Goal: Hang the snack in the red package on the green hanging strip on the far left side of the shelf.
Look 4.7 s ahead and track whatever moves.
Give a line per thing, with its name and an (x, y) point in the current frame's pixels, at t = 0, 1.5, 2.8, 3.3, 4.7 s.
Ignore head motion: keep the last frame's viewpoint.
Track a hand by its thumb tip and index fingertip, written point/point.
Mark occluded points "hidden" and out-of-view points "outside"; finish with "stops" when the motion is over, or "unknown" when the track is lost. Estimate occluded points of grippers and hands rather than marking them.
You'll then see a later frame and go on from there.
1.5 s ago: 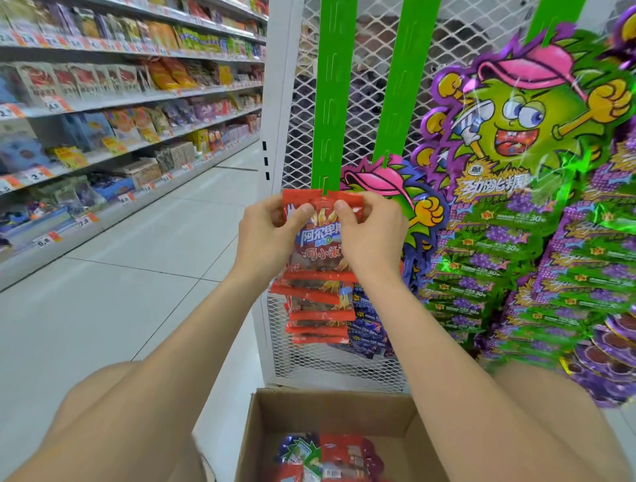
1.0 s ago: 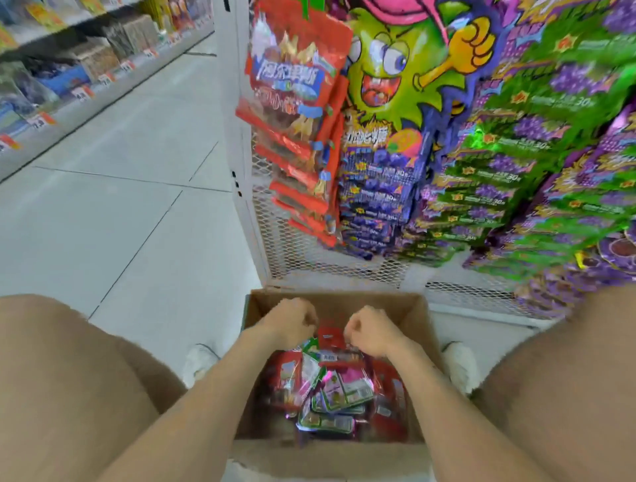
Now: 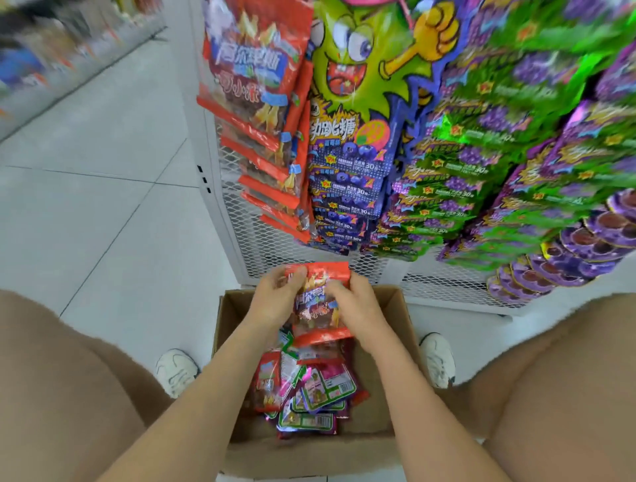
red snack packet: (319, 303) outside outside (265, 28) outside
left hand: (305, 264)/(300, 271) outside outside outside outside
right hand: (325, 285)/(326, 296) outside outside outside/(307, 11) outside

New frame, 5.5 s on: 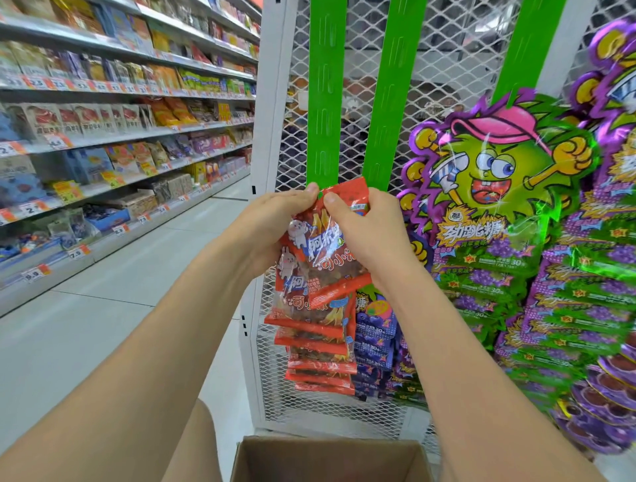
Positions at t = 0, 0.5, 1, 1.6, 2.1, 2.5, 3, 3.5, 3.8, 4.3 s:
red snack packet: (330, 244) (330, 258) (313, 253) stops
red snack packet: hidden hidden outside outside outside (333, 428) (348, 230) (322, 185) (325, 190) (327, 208)
green hanging strip: (326, 94) (316, 172) (316, 172) (316, 172) (316, 172) (316, 172) (316, 172) (323, 46) (323, 49) (319, 54)
left hand: (320, 190)/(331, 204) (317, 202)/(316, 208) (310, 354)/(307, 352) outside outside/(313, 477) (331, 394)/(331, 401) (292, 167)/(303, 151) (324, 122)/(317, 144) (329, 121)/(322, 155) (324, 133)/(330, 153)
right hand: (330, 193)/(334, 210) (330, 211)/(336, 226) (342, 371)/(336, 372) outside outside (347, 406)/(349, 409) (369, 195)/(364, 189) (337, 134)/(336, 160) (326, 132)/(337, 159) (329, 153)/(341, 175)

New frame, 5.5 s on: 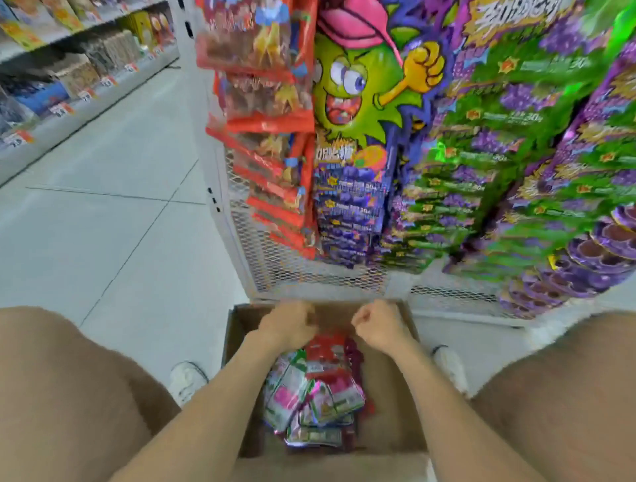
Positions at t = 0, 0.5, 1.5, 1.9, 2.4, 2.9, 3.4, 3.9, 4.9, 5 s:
pink and blue cartoon candy bag: (335, 400) (330, 396) (353, 271) (407, 95) (389, 43) (378, 62) (374, 50) (369, 87) stops
left hand: (320, 328)/(313, 326) (306, 387)/(306, 364) (354, 245)/(359, 245) outside outside outside outside outside outside outside
right hand: (363, 324)/(356, 333) (349, 396)/(348, 397) (414, 257)/(422, 254) outside outside outside outside outside outside outside

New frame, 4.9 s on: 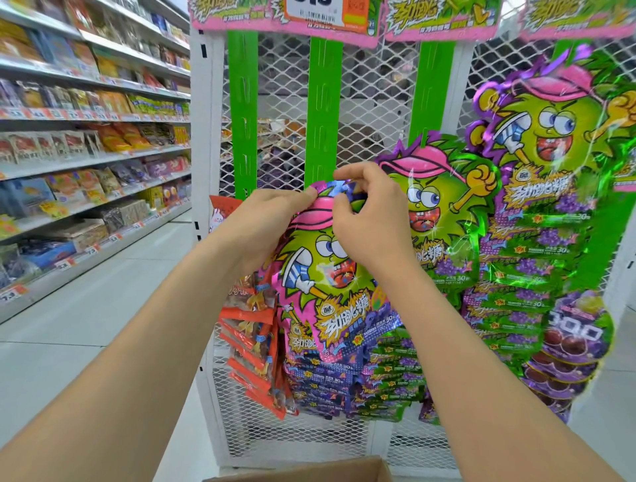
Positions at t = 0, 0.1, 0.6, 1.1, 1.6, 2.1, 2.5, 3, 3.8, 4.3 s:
pink and blue cartoon candy bag: (328, 273) (328, 273) (320, 277) (327, 322) stops
pink and blue cartoon candy bag: hidden hidden hidden outside outside outside outside (332, 360) (336, 228) (325, 252)
left hand: (317, 195)/(326, 210) (317, 195)/(325, 209) (311, 226)/(313, 193) (312, 456)/(310, 458) outside outside (300, 466)/(285, 462) (296, 288)/(298, 253) (330, 149)/(314, 158) (313, 184)/(305, 177)
right hand: (339, 198)/(334, 176) (341, 196)/(335, 176) (335, 232)/(339, 211) (330, 480)/outside outside outside (340, 468)/(353, 438) (339, 308)/(340, 305) (336, 150)/(346, 135) (331, 189)/(343, 176)

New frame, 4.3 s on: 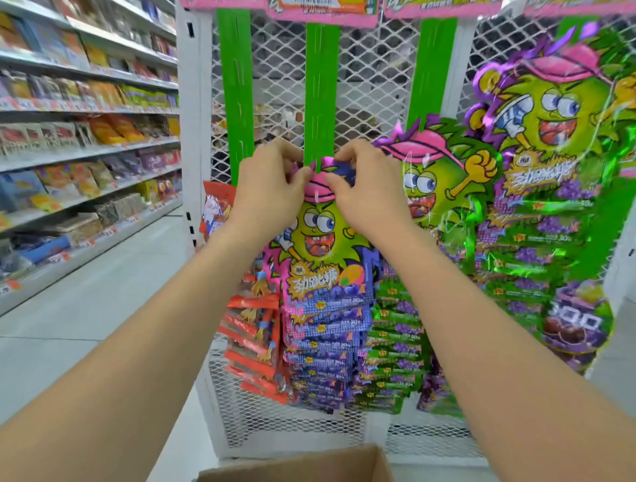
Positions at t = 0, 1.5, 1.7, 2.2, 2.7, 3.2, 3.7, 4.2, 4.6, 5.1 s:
pink and blue cartoon candy bag: (320, 238) (279, 205) stops
red snack packet: hidden outside outside (266, 343) (253, 198) (261, 236) (231, 215) (224, 174) (223, 182) (222, 205)
green hanging strip: (237, 94) (237, 94) (237, 94) (237, 94) (237, 94) (214, 89) (213, 83) (223, 60) (223, 66) (222, 80)
left hand: (308, 169)/(300, 162) outside outside/(300, 481) (248, 314)/(254, 305) (221, 151)/(235, 152) (208, 146)/(200, 148) (203, 150)/(208, 160) (226, 135)/(241, 151) (225, 138)/(238, 153) (217, 165)/(218, 173)
right hand: (327, 175)/(339, 162) outside (332, 479)/(318, 475) (288, 308)/(281, 312) (263, 162)/(264, 165) (273, 196)/(279, 202) (246, 169)/(245, 172) (247, 130)/(252, 126) (242, 139)/(244, 141) (242, 165)/(256, 175)

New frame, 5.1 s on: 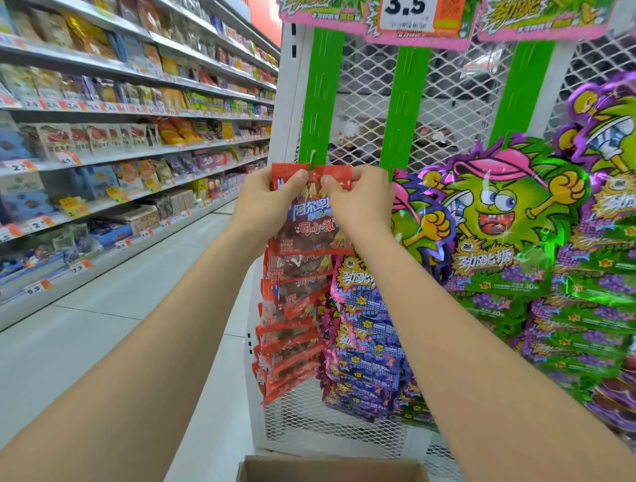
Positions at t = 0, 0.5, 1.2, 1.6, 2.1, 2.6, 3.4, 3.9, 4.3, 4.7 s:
red snack packet: (311, 209) (319, 232) stops
red snack packet: outside outside outside outside (341, 419) (339, 211) (324, 156) (317, 171) (313, 178) (315, 183)
green hanging strip: (321, 96) (321, 96) (321, 96) (321, 96) (321, 96) (320, 84) (323, 64) (323, 76) stops
left hand: (305, 172)/(304, 179) (331, 416)/(332, 409) outside (357, 466)/(354, 480) (338, 392)/(340, 391) (313, 139)/(307, 125) (320, 106)/(320, 121) (316, 116)/(317, 130) (307, 131)/(294, 132) (337, 332)/(340, 330)
right hand: (325, 173)/(335, 183) (350, 453)/(357, 472) outside outside (363, 399)/(366, 403) (366, 171)/(366, 168) (337, 105)/(351, 93) (334, 126)/(350, 122) (338, 150)/(356, 138) (347, 405)/(340, 404)

